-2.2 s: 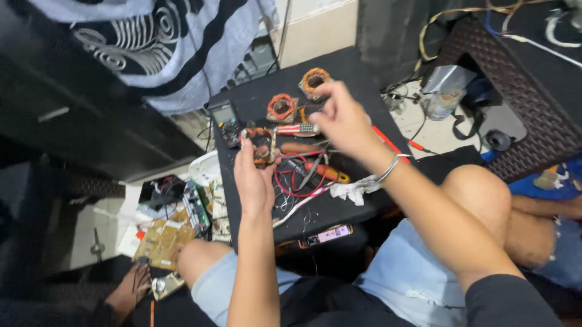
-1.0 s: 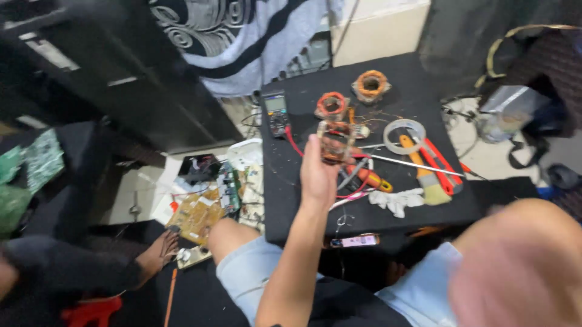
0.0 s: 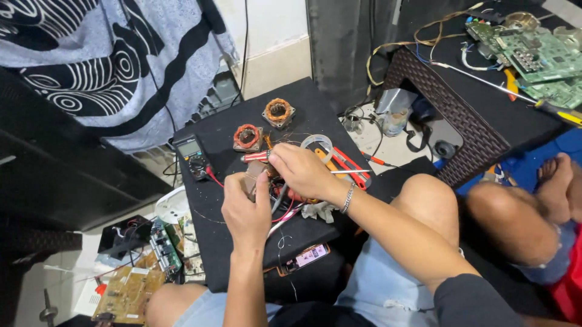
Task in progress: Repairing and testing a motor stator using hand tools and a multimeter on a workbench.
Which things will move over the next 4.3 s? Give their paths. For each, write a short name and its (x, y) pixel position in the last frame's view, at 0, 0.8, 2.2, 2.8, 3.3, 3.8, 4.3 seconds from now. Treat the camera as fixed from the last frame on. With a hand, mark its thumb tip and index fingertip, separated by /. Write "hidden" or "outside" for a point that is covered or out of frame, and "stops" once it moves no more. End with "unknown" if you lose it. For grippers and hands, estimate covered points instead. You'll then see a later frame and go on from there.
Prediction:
brown motor stator with dark copper windings: (257, 180) (262, 178) (260, 178) (265, 183) (230, 189) (257, 172) (255, 170)
left hand: (262, 174)/(249, 178) (271, 176)/(254, 177) (241, 163)/(254, 175) (250, 165)/(259, 176) (204, 179)/(227, 186) (233, 169)/(257, 169) (253, 166)/(255, 170)
right hand: (270, 156)/(280, 165) (278, 164)/(283, 170) (276, 167)/(273, 165) (275, 167)/(273, 165) (336, 100)/(338, 91) (270, 164)/(261, 157) (261, 170)/(259, 173)

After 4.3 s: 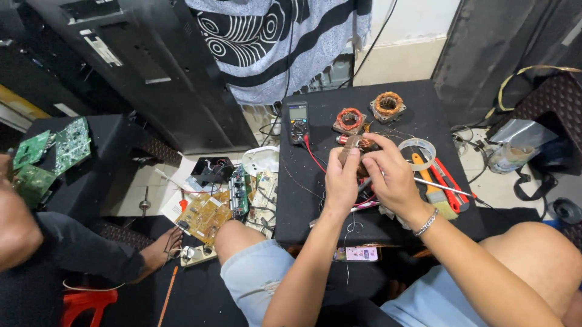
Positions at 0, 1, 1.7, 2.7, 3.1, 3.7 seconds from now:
brown motor stator with dark copper windings: (357, 154) (367, 157) (369, 161) (360, 165) (366, 167) (365, 168)
left hand: (356, 150)/(354, 156) (361, 153)/(362, 158) (362, 152)/(366, 164) (343, 149)/(353, 165) (357, 154)/(360, 165) (355, 153)/(362, 165)
right hand: (367, 157)/(363, 159) (368, 159)/(374, 134) (378, 152)/(381, 155) (377, 154)/(369, 149) (369, 157)/(371, 152) (372, 156)/(371, 152)

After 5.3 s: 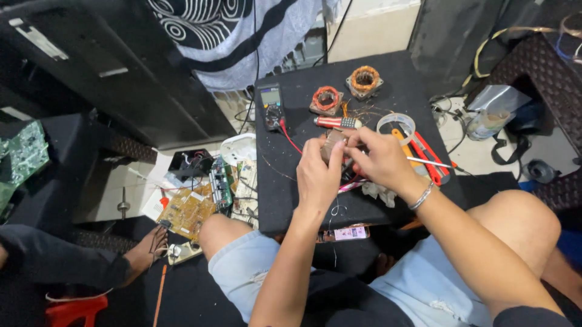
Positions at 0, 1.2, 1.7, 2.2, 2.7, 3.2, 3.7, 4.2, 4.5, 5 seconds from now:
brown motor stator with dark copper windings: (336, 150) (322, 120) (327, 112) (315, 128) (332, 140) (331, 135) (334, 139) (330, 139) (335, 135) (341, 130)
red utility knife: (427, 158) (427, 158) (427, 158) (427, 158) (421, 160) (417, 129) (399, 123) (435, 121) (385, 104) (392, 112)
roll of white tape: (396, 128) (396, 128) (396, 128) (396, 128) (396, 128) (416, 93) (391, 111) (377, 124) (372, 121) (372, 121)
left hand: (341, 146)/(330, 147) (308, 110)/(316, 116) (311, 101)/(322, 108) (300, 119)/(312, 115) (314, 131)/(328, 133) (315, 122)/(317, 125) (320, 121)/(321, 126) (312, 120)/(329, 126) (312, 117)/(328, 123) (319, 111)/(324, 116)

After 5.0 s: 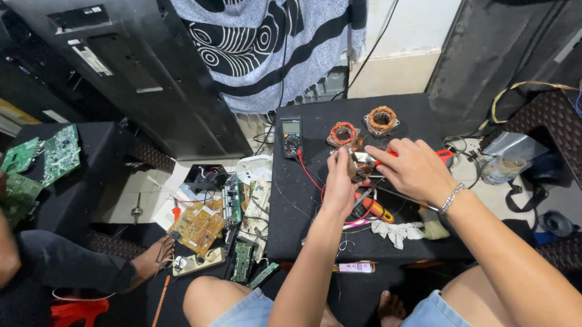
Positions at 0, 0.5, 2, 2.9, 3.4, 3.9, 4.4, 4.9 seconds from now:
brown motor stator with dark copper windings: (360, 166) (360, 165) (359, 163) (361, 167) (365, 163) (354, 164) (348, 167) (349, 167)
red utility knife: (414, 156) (411, 158) (414, 160) (391, 140) (394, 157) (385, 159) (392, 145) (395, 157)
left hand: (341, 147)/(344, 150) (340, 147)/(346, 150) (337, 144)/(349, 150) (340, 152)/(348, 150) (356, 149)/(349, 144) (343, 148)/(337, 143) (328, 149)/(348, 150) (330, 147)/(355, 158)
right hand: (379, 167)/(368, 148) (376, 165)/(367, 147) (376, 163)/(370, 146) (385, 142)/(381, 122) (373, 152)/(377, 155) (367, 159)/(378, 162) (388, 156)/(399, 132) (356, 153)/(351, 150)

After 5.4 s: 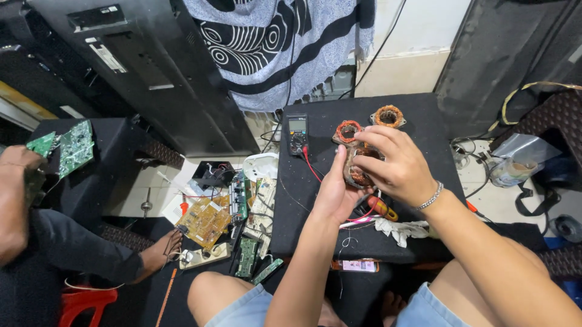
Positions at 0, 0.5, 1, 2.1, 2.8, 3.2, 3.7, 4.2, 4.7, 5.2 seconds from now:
brown motor stator with dark copper windings: (361, 168) (360, 169) (357, 158) (367, 165) (381, 168) (369, 166) (365, 172) (368, 183) (370, 183) (359, 174)
left hand: (343, 143)/(364, 156) (344, 148)/(358, 156) (374, 162)/(345, 134) (382, 183)/(362, 135) (399, 185)/(383, 145) (381, 178)/(369, 147) (375, 182)/(359, 142) (374, 201)/(376, 161) (370, 201)/(375, 145) (371, 189)/(345, 143)
right hand: (355, 163)/(355, 160) (363, 170)/(364, 169) (366, 162)/(355, 169) (398, 137)/(394, 137) (415, 125)/(408, 126) (393, 151)/(387, 150) (385, 163)/(385, 163) (387, 157)/(392, 163) (384, 163)/(385, 164) (404, 137)/(399, 133)

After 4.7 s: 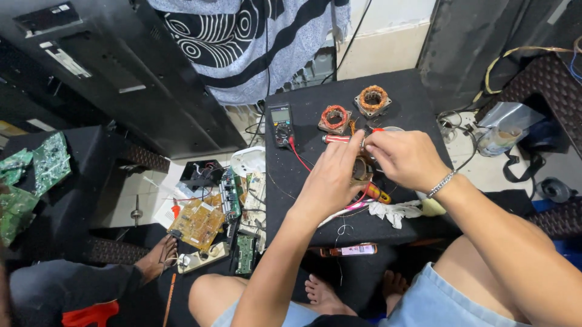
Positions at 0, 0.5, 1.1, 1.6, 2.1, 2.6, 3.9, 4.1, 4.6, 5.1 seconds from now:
brown motor stator with dark copper windings: (358, 170) (347, 162) (319, 165) (296, 134) (321, 126) (336, 112) (353, 115) (350, 108) (343, 104) (352, 108)
left hand: (361, 188)/(360, 131) (360, 176)/(329, 131) (338, 179)/(304, 135) (309, 154)/(287, 94) (328, 148)/(319, 95) (340, 130)/(332, 82) (357, 133)/(351, 99) (358, 124)/(338, 85) (349, 122)/(335, 89) (347, 120)/(342, 89)
right hand: (371, 148)/(372, 149) (389, 120)/(383, 115) (407, 101)/(400, 101) (408, 81)/(406, 85) (416, 96)/(415, 95) (355, 73)/(343, 78) (350, 90)/(354, 99) (356, 84)/(357, 94) (361, 83)/(361, 92) (352, 103)/(359, 90)

